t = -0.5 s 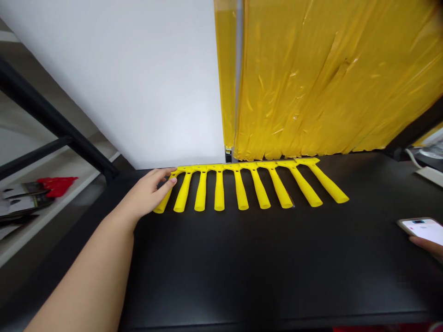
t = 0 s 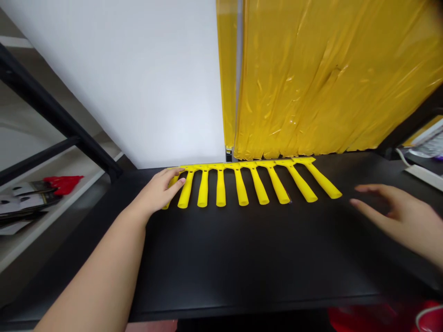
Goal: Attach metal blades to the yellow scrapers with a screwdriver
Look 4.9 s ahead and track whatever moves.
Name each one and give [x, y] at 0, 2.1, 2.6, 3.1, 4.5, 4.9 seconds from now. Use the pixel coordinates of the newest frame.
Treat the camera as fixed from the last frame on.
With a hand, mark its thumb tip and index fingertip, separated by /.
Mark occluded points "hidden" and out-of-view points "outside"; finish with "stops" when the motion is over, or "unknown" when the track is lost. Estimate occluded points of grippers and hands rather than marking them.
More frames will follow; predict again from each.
yellow scraper: [321, 179] [226, 185] [222, 183] [219, 182] [220, 186] [219, 186]
small screwdriver: hidden hidden hidden hidden [316, 229] [284, 236]
left hand: [185, 179]/[184, 171] [225, 203]/[232, 182] [220, 201]/[228, 181] [219, 197]/[225, 179] [229, 195]/[226, 185] [230, 196]/[227, 185]

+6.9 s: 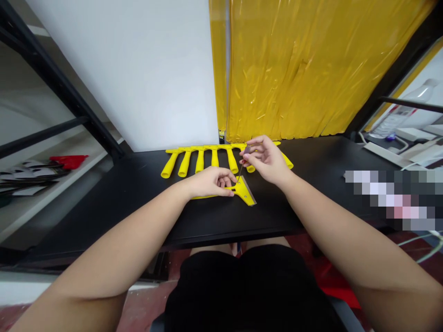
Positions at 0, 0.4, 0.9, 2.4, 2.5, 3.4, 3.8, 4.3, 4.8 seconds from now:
right hand: [244, 156]/[249, 146] [242, 157]/[245, 148] [238, 152]/[246, 151] [240, 136]/[239, 149] [240, 137]/[240, 148] [238, 140]/[241, 149] [239, 137]/[241, 149] [239, 143]/[242, 151] [235, 148]/[239, 152]

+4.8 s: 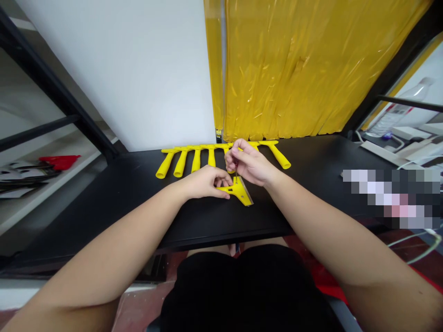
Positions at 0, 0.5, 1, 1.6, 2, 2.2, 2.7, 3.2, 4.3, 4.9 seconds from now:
small screwdriver: [237, 163] [237, 163] [237, 162] [242, 160] [258, 157] [248, 159] [241, 171] [240, 172] [241, 174] [242, 170]
metal blade: [247, 192] [246, 192] [246, 192] [247, 192] [243, 184] [244, 189] [246, 194] stops
right hand: [231, 148]/[235, 151] [234, 142]/[238, 151] [235, 140]/[237, 151] [242, 130]/[235, 150] [255, 131]/[257, 141] [248, 136]/[248, 147] [236, 153]/[241, 164] [235, 156]/[241, 166] [238, 155]/[242, 163] [238, 149]/[242, 161]

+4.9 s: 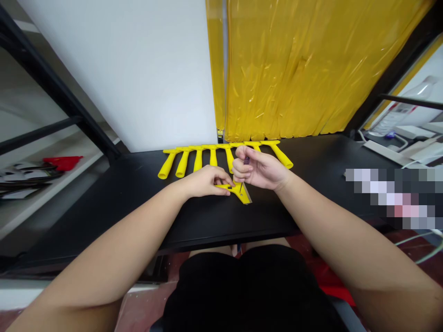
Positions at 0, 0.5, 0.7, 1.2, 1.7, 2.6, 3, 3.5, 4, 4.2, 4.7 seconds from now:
small screwdriver: [244, 170] [246, 172] [245, 172] [246, 173] [245, 174] [243, 174] [246, 173] [245, 171] [257, 155] [262, 151] [248, 169]
left hand: [230, 196]/[234, 188] [230, 196]/[233, 189] [230, 196]/[233, 189] [230, 196]/[234, 188] [230, 196]/[235, 190] [230, 196]/[234, 190] [229, 195]/[233, 191] [230, 194]/[231, 192] [229, 189]/[230, 187] [228, 184]/[230, 180] [227, 186]/[232, 185]
right hand: [241, 149]/[245, 161] [240, 154]/[247, 165] [240, 157]/[247, 166] [241, 151]/[237, 169] [242, 157]/[242, 172] [241, 158]/[241, 167] [243, 153]/[242, 169] [246, 153]/[244, 165] [268, 120]/[256, 143] [263, 127]/[260, 142] [236, 175]/[240, 175]

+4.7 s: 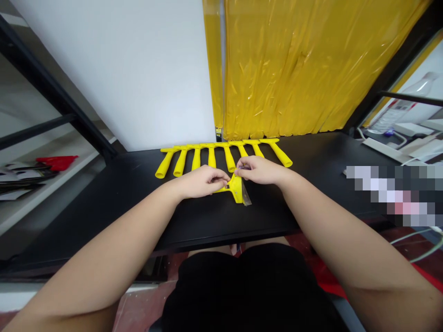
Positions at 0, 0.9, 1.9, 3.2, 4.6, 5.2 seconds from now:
yellow scraper: [221, 189] [222, 187] [203, 183] [198, 189] [190, 189] [190, 190]
small screwdriver: [246, 168] [246, 179] [250, 178] [250, 175] [270, 162] [267, 162]
yellow clamp plate: hidden [238, 191] [241, 183] [245, 188] [266, 176] [263, 178]
left hand: [226, 185]/[231, 183] [217, 186]/[222, 183] [216, 171]/[219, 168] [211, 183]/[216, 180] [222, 172]/[226, 163] [224, 175]/[228, 164]
right hand: [235, 173]/[239, 173] [235, 200]/[242, 183] [252, 191]/[248, 185] [252, 187]/[251, 184] [265, 173]/[264, 170] [260, 175]/[259, 172]

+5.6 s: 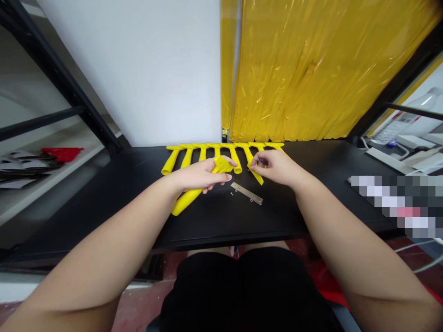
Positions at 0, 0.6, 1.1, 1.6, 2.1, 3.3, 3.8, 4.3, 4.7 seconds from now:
small screwdriver: [262, 161] [262, 161] [262, 162] [263, 162] [263, 165] [259, 174] hidden hidden hidden
yellow clamp plate: [256, 175] [258, 168] [259, 169] [262, 170] [260, 175] [253, 186] [271, 164] [265, 158] [260, 159]
left hand: [232, 180]/[236, 167] [233, 181]/[237, 168] [233, 181]/[236, 168] [233, 181]/[236, 169] [233, 182]/[236, 169] [233, 183]/[234, 171] [223, 192]/[228, 181] [218, 194]/[226, 180] [218, 193]/[226, 179]
right hand: [253, 169]/[254, 169] [256, 165]/[250, 162] [258, 168]/[252, 165] [262, 168]/[256, 166] [259, 172]/[254, 170] [255, 183]/[249, 181] [274, 158]/[268, 152] [262, 158]/[259, 157] [253, 163]/[258, 164]

